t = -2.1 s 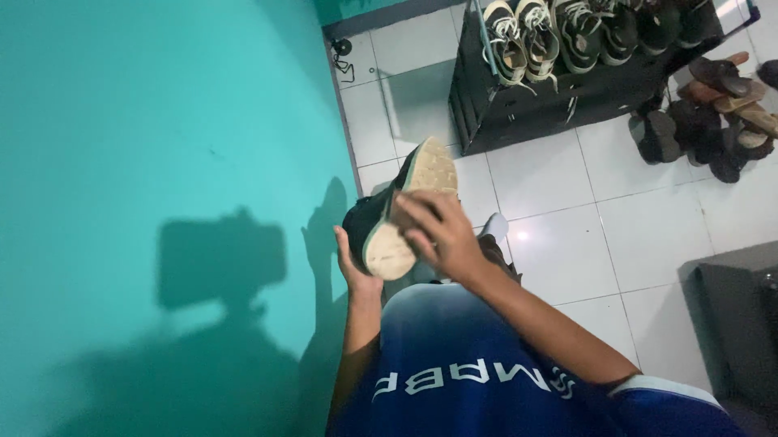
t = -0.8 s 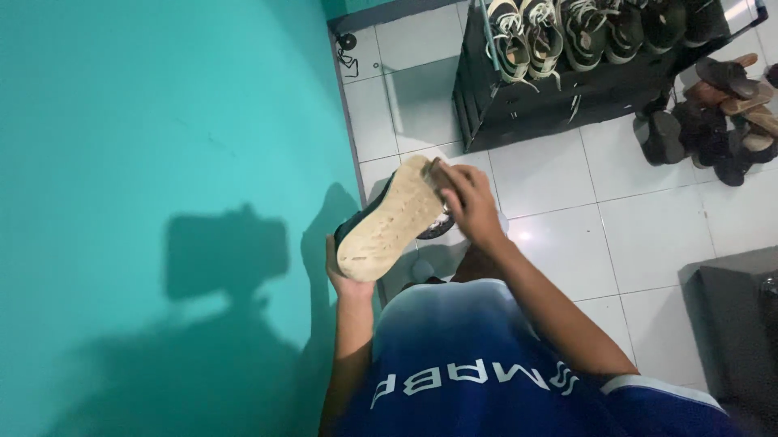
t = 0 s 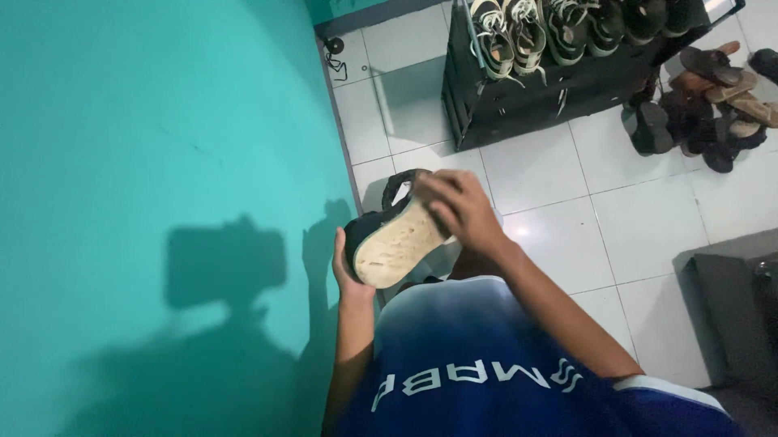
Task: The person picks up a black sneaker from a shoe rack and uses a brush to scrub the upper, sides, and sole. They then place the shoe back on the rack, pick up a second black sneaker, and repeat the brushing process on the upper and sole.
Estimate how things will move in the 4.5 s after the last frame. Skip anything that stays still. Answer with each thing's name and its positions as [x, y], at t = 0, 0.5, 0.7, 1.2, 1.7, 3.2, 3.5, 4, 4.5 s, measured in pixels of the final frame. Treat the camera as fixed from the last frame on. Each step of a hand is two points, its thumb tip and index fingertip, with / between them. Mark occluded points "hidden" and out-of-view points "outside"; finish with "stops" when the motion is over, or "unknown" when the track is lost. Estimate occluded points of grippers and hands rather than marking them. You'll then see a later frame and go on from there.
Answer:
black sneaker with cream sole: [395, 240] [393, 216] [380, 216] [398, 230] [382, 233] [400, 217] [425, 217] [424, 204] [448, 194]
wooden shoe brush: [424, 189] [476, 195] [403, 217] [442, 194] [413, 195] [413, 196] [504, 158] [496, 172] [484, 210]
left hand: [338, 232]/[365, 221] [325, 234]/[354, 215] [325, 236]/[348, 220] [332, 242]/[353, 230] [323, 237]/[342, 228] [338, 215]/[367, 202] [353, 222]/[389, 206] [374, 251]/[393, 225] [412, 247]/[422, 224]
right hand: [435, 208]/[426, 179] [479, 199]/[477, 182] [427, 236]/[423, 208] [445, 202]/[445, 188] [422, 212]/[424, 188] [426, 215]/[429, 186] [501, 164]/[503, 147] [501, 162]/[491, 154] [477, 180]/[453, 178]

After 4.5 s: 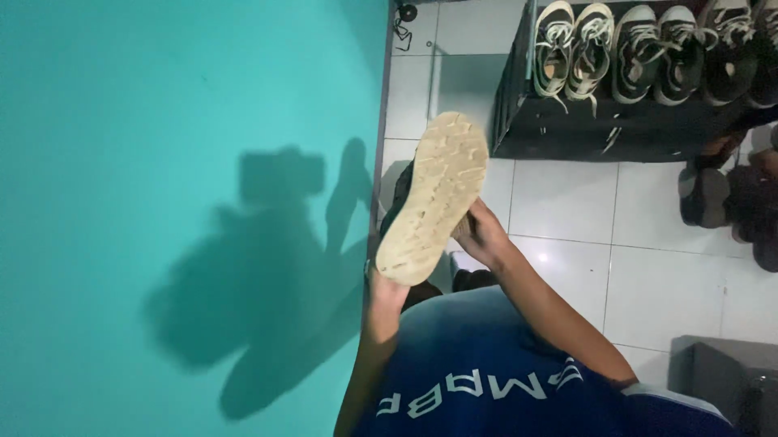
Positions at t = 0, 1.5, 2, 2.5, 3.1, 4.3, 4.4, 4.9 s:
black sneaker with cream sole: [433, 198] [433, 218] [425, 230] [427, 238] [428, 238] [431, 190] [429, 187] [423, 201]
wooden shoe brush: [463, 226] [464, 180] [446, 206] [475, 201] [513, 183] [427, 245] [417, 253] [468, 202]
left hand: [379, 239]/[398, 220] [380, 241]/[414, 230] [374, 243]/[408, 237] [372, 255]/[403, 249] [374, 253]/[407, 246] [383, 221]/[411, 218] [382, 218]/[410, 215] [376, 224]/[411, 217]
right hand: [465, 194]/[445, 183] [460, 203]/[470, 164] [441, 229]/[449, 195] [470, 215]/[488, 184] [507, 193]/[523, 167] [427, 268]/[425, 234] [419, 276]/[410, 243] [459, 222]/[469, 184]

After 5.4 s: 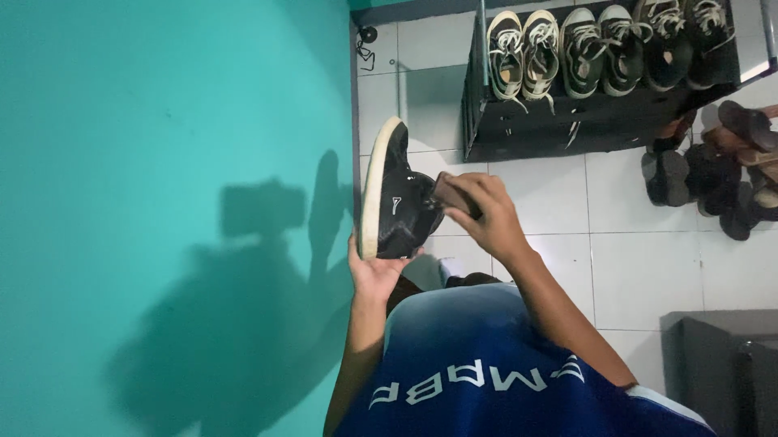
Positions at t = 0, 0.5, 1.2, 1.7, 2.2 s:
black sneaker with cream sole: [396, 197] [406, 205] [412, 222] [407, 226] [415, 233]
wooden shoe brush: [450, 194] [458, 182] [465, 168] [478, 169] [488, 169]
left hand: [352, 230]/[383, 213] [358, 237]/[391, 222] [363, 248]/[394, 237] [360, 248]/[395, 234] [365, 249]/[398, 243]
right hand: [446, 215]/[447, 177] [450, 205]/[456, 168] [458, 183]/[472, 150] [479, 171]/[482, 149] [492, 170]/[494, 150]

